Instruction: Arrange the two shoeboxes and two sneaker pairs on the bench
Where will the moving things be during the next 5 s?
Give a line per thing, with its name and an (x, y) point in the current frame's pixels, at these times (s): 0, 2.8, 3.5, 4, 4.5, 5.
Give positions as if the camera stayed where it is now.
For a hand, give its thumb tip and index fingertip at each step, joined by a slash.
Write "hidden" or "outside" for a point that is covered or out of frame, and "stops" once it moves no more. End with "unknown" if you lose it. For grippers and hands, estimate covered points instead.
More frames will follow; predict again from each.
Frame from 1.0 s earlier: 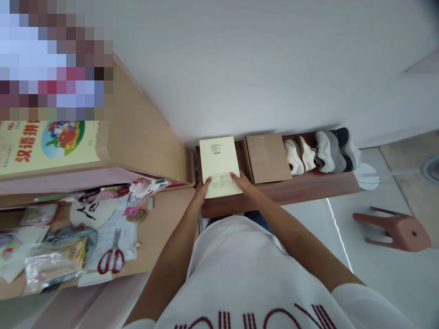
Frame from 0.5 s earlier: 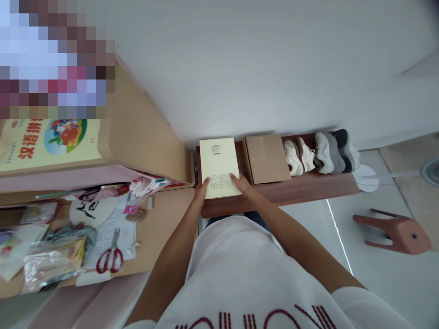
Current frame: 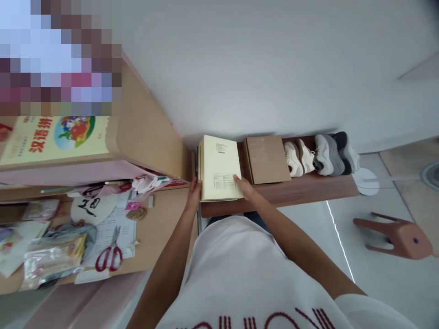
right hand: (233, 175)/(230, 177) (241, 177)/(242, 168) (234, 182)/(233, 172) (234, 181)/(233, 180) (231, 177)/(231, 177) (236, 176)/(240, 172)

